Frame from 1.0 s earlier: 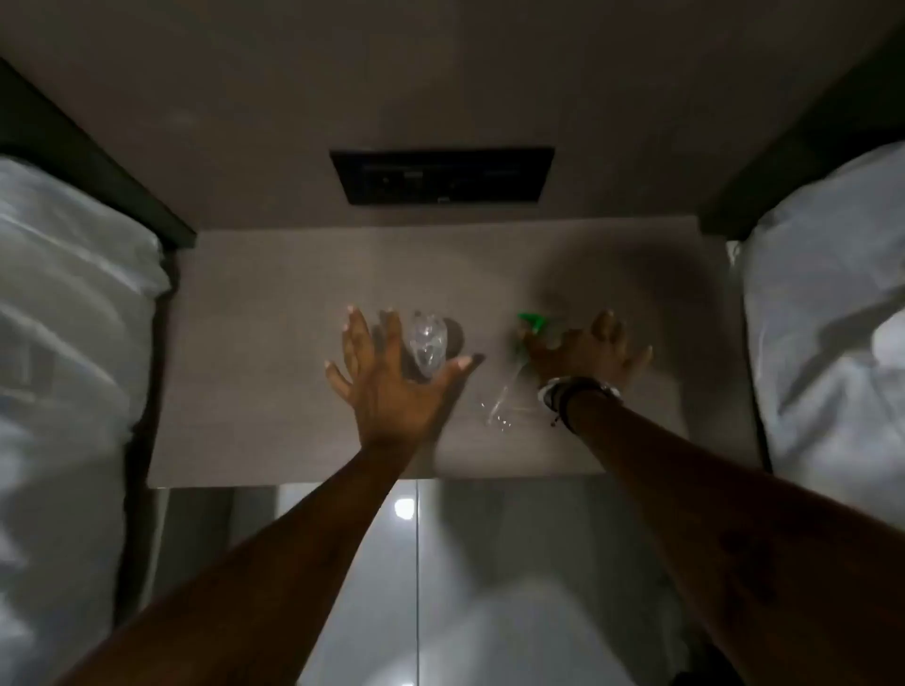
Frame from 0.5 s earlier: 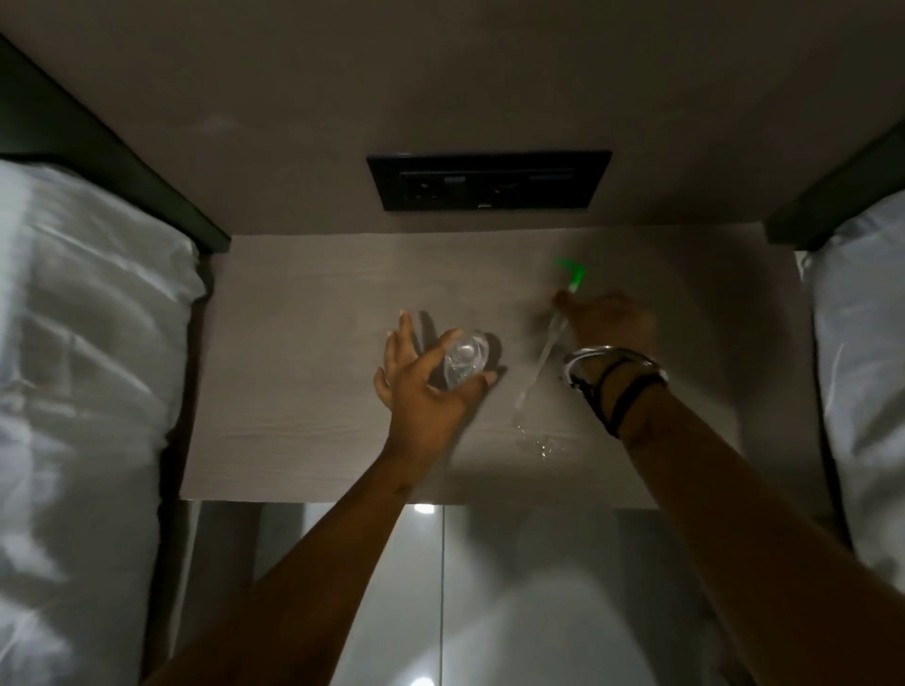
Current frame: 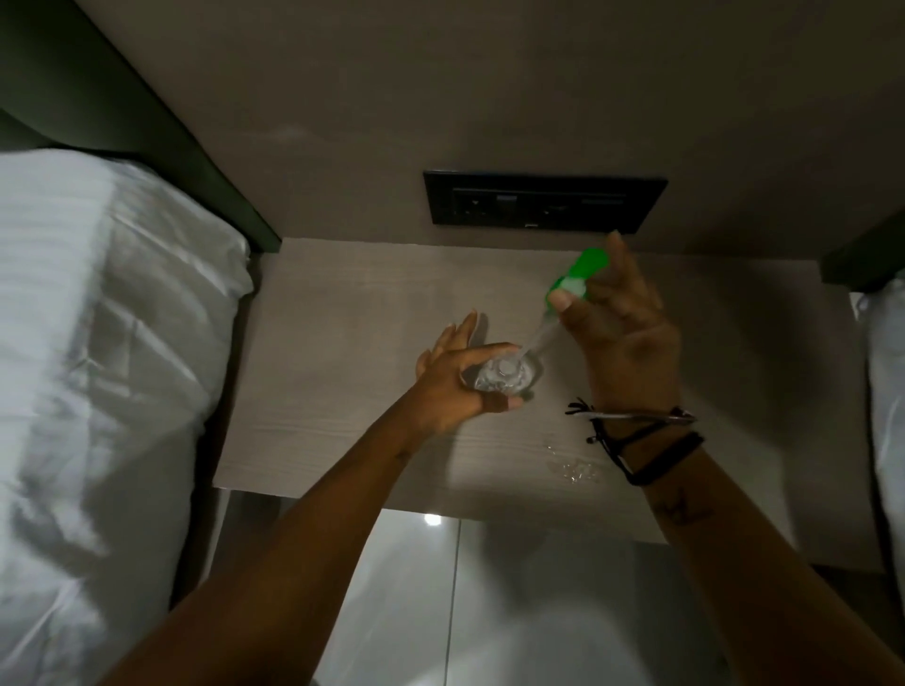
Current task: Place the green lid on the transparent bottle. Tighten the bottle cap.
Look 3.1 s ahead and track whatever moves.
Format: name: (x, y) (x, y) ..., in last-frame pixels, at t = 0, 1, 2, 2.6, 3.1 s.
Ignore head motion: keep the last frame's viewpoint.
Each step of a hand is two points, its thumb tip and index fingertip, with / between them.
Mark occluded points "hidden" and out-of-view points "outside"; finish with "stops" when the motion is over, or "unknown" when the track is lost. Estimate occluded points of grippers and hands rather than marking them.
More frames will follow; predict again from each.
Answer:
green pump lid with tube: (574, 280) (514, 353) (508, 367) (510, 354) (513, 354)
left hand: (522, 406)/(524, 343) (519, 391)/(504, 338) (520, 393)/(510, 354) (515, 390)/(509, 344) (514, 389)/(508, 340)
right hand: (551, 292)/(561, 274) (495, 378)/(501, 350) (502, 380)/(502, 342) (472, 378)/(509, 325) (493, 379)/(507, 344)

